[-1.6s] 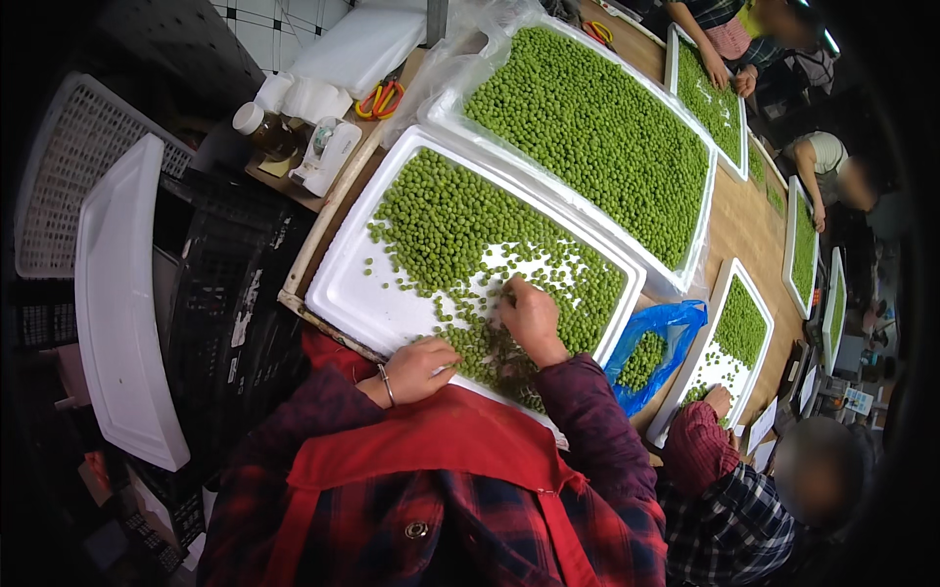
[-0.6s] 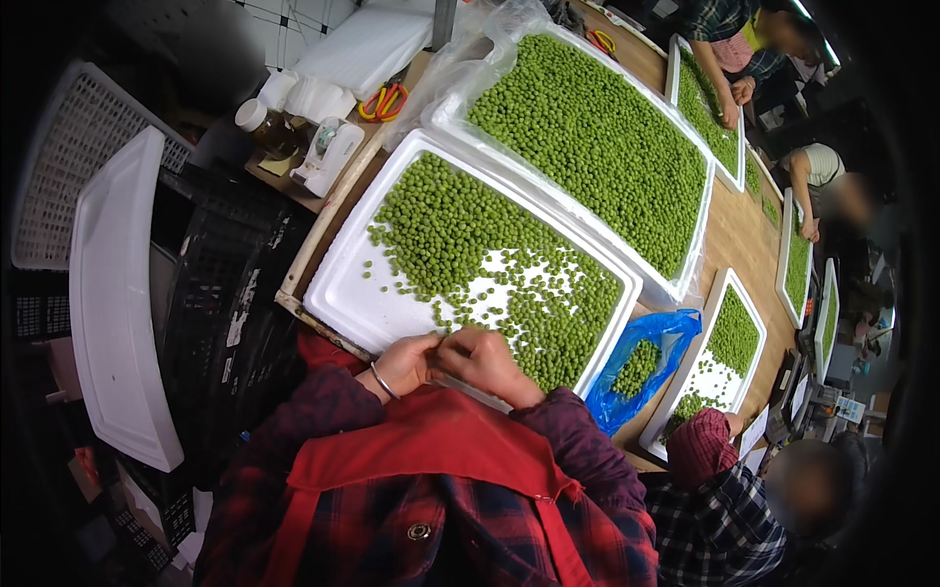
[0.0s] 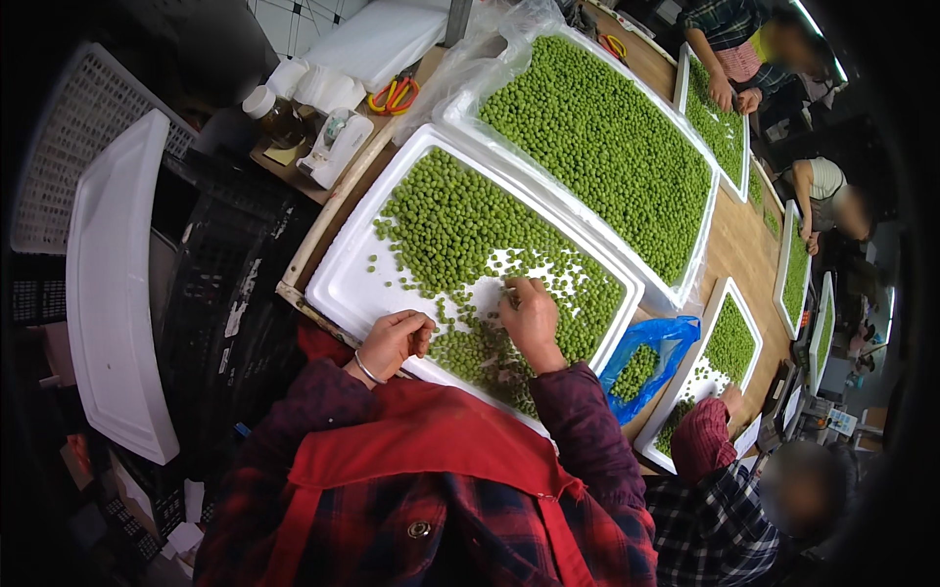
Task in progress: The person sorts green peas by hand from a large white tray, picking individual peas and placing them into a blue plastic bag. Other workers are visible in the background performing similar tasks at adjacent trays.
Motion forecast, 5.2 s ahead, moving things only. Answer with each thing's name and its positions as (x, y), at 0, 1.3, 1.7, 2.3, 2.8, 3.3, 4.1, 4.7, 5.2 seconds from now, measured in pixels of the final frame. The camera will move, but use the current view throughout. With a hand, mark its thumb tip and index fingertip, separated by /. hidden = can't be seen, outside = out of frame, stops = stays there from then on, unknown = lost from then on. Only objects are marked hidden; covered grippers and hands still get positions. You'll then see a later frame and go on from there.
handful of green peas: (416, 339) (417, 341) (416, 341) (417, 341) (417, 341) (432, 353) (419, 343) stops
right hand: (504, 299)/(509, 286) (487, 301)/(483, 288) (504, 295)/(504, 285) (470, 304)/(476, 290) (459, 308)/(475, 298) (464, 340)/(460, 330) (472, 310)/(478, 306) (471, 299)/(469, 289) (472, 297)/(469, 290)

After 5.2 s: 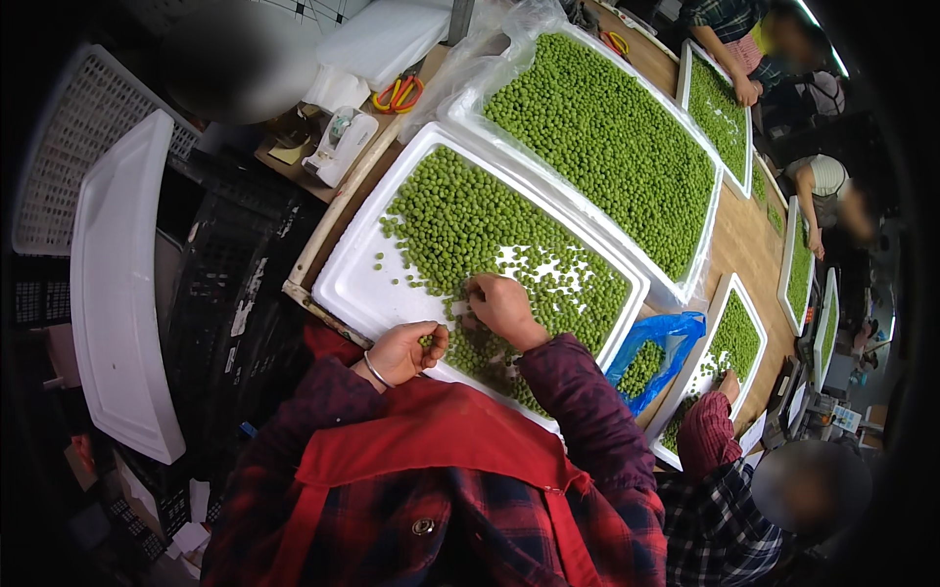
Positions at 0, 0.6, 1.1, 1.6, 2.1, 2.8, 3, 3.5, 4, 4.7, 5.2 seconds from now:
handful of green peas: (426, 342) hidden hidden (400, 331) (394, 335) (361, 329) (363, 330) (371, 332) (419, 345) stops
left hand: (432, 324)/(443, 335) (413, 315)/(421, 311) (401, 313)/(409, 309) (403, 311)/(413, 312) (397, 313)/(407, 322) (358, 311)/(369, 317) (360, 311)/(371, 317) (371, 314)/(381, 321) (422, 324)/(439, 331) unknown
right hand: (478, 294)/(475, 288) (475, 328)/(474, 320) (485, 317)/(489, 311) (455, 304)/(457, 299) (448, 296)/(445, 280) (467, 304)/(467, 296) (483, 326)/(488, 322) (464, 299)/(468, 295) (465, 303)/(465, 296) (471, 290)/(475, 280) (474, 289)/(482, 277)

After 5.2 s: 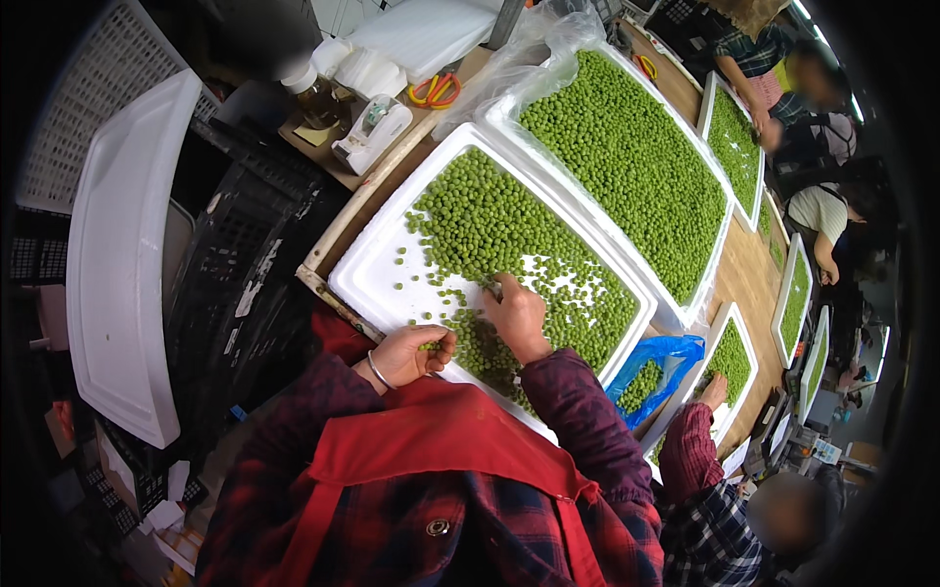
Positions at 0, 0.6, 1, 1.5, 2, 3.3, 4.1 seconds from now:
handful of green peas: (430, 346) (424, 346) (416, 340) (411, 331) (416, 341) (395, 339) (406, 341)
left hand: (441, 329)/(450, 340) (435, 330)/(444, 341) (424, 320)/(430, 329) (418, 308)/(429, 314) (416, 320)/(428, 322) (404, 318)/(417, 317) (411, 321)/(420, 331)
right hand: (490, 293)/(499, 282) (479, 292)/(489, 284) (467, 287)/(467, 286) (451, 315)/(454, 312) (442, 356)/(437, 340) (475, 311)/(482, 305) (473, 314)/(476, 309)

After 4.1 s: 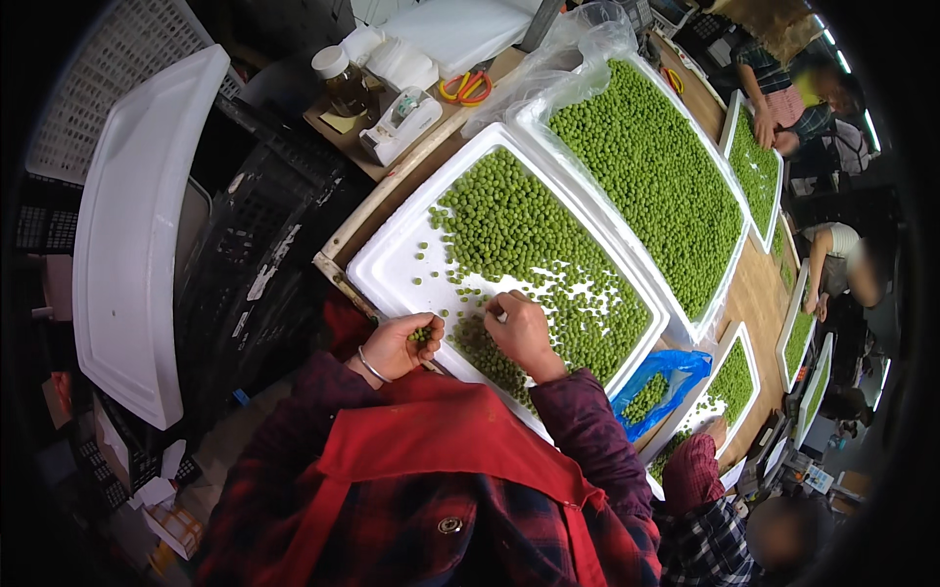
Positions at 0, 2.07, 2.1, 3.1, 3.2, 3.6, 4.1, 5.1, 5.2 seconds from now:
handful of green peas: (421, 336) (410, 302) (411, 300) (421, 319) (423, 321) (427, 329) stops
left hand: (428, 317)/(436, 327) (414, 283)/(425, 289) (413, 281)/(422, 289) (423, 296)/(427, 306) (425, 299)/(434, 308) (444, 314)/(462, 314) stops
right hand: (491, 315)/(494, 309) (442, 303)/(449, 296) (445, 301)/(452, 293) (477, 320)/(482, 318) (484, 335)/(485, 331) (532, 313)/(533, 307) (536, 300)/(537, 291) (521, 298)/(527, 294) (521, 301)/(525, 297)

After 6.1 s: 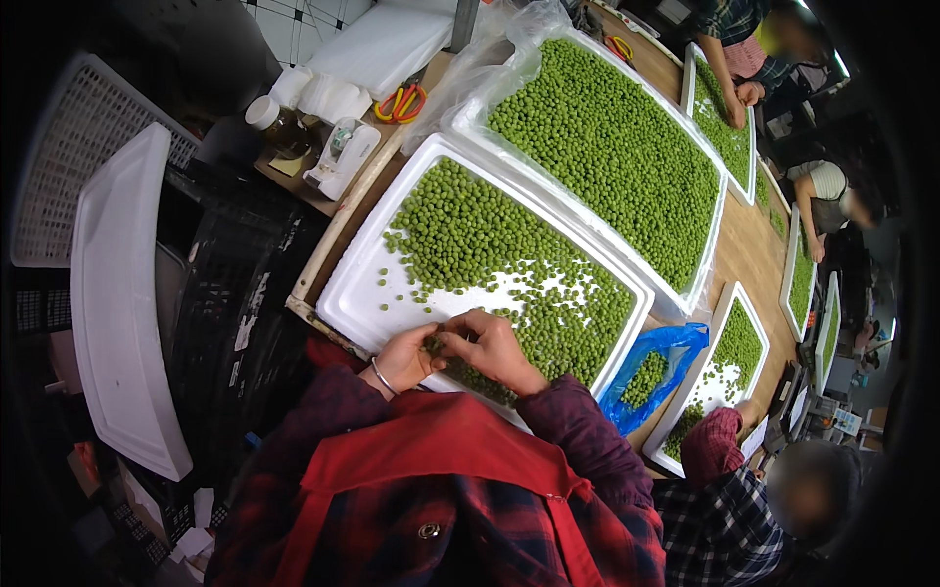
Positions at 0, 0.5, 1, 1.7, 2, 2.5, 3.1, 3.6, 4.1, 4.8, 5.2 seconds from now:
handful of green peas: (433, 345) (427, 346) (435, 349) (428, 349) (424, 348) (412, 345) (377, 349) (378, 347) (379, 348) (380, 348) (405, 353)
left hand: (433, 324)/(449, 330) (432, 327)/(444, 337) (439, 330)/(456, 326) (433, 334)/(448, 331) (432, 332)/(447, 330) (411, 324)/(425, 333) (384, 327)/(401, 323) (386, 327)/(402, 323) (387, 327)/(403, 322) (387, 327)/(403, 324) (405, 331)/(420, 325)
right hand: (451, 333)/(452, 328) (471, 292)/(475, 293) (454, 339)/(458, 336) (507, 320)/(507, 309) (504, 319)/(509, 314) (463, 326)/(465, 321) (448, 314)/(447, 307) (439, 295)/(432, 283) (445, 303)/(445, 299) (439, 299)/(440, 294) (419, 336)/(424, 331)

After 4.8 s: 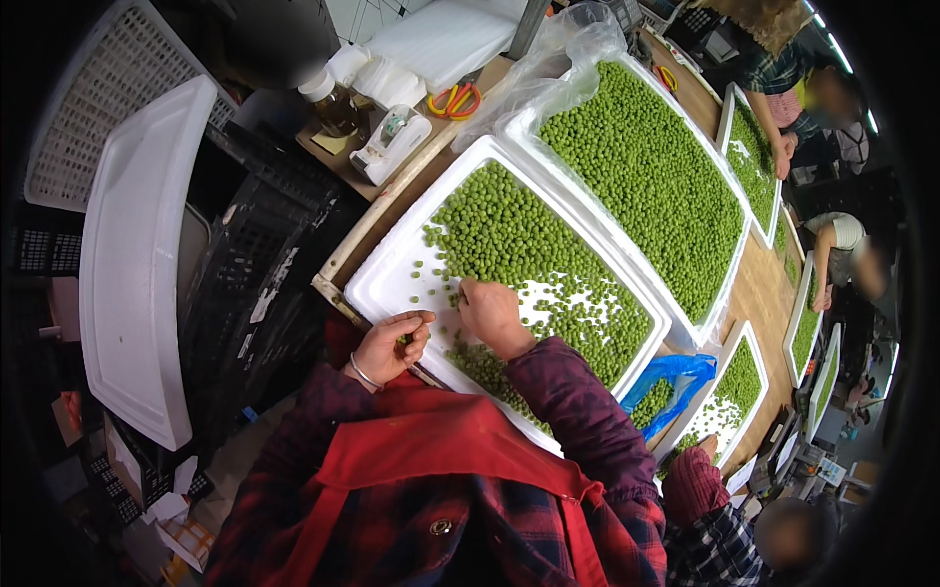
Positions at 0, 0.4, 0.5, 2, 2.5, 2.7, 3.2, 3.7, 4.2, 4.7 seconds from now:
handful of green peas: (404, 340) (428, 348) (429, 347) (432, 344) (410, 362) (406, 366) (406, 364) (411, 363) (414, 364) (439, 349)
left hand: (415, 320)/(431, 319) (432, 327)/(448, 323) (436, 328)/(452, 324) (435, 320)/(445, 330) (421, 334)/(418, 358) (419, 332)/(414, 360) (419, 332)/(414, 359) (424, 333)/(419, 357) (427, 335)/(422, 359) (444, 327)/(456, 334)
right hand: (467, 299)/(468, 294) (446, 333)/(451, 328) (450, 337)/(458, 331) (462, 308)/(463, 299) (452, 342)/(446, 330) (490, 315)/(490, 309) (498, 310)/(499, 307) (495, 294)/(500, 291) (494, 287)/(504, 286) (474, 321)/(472, 317)

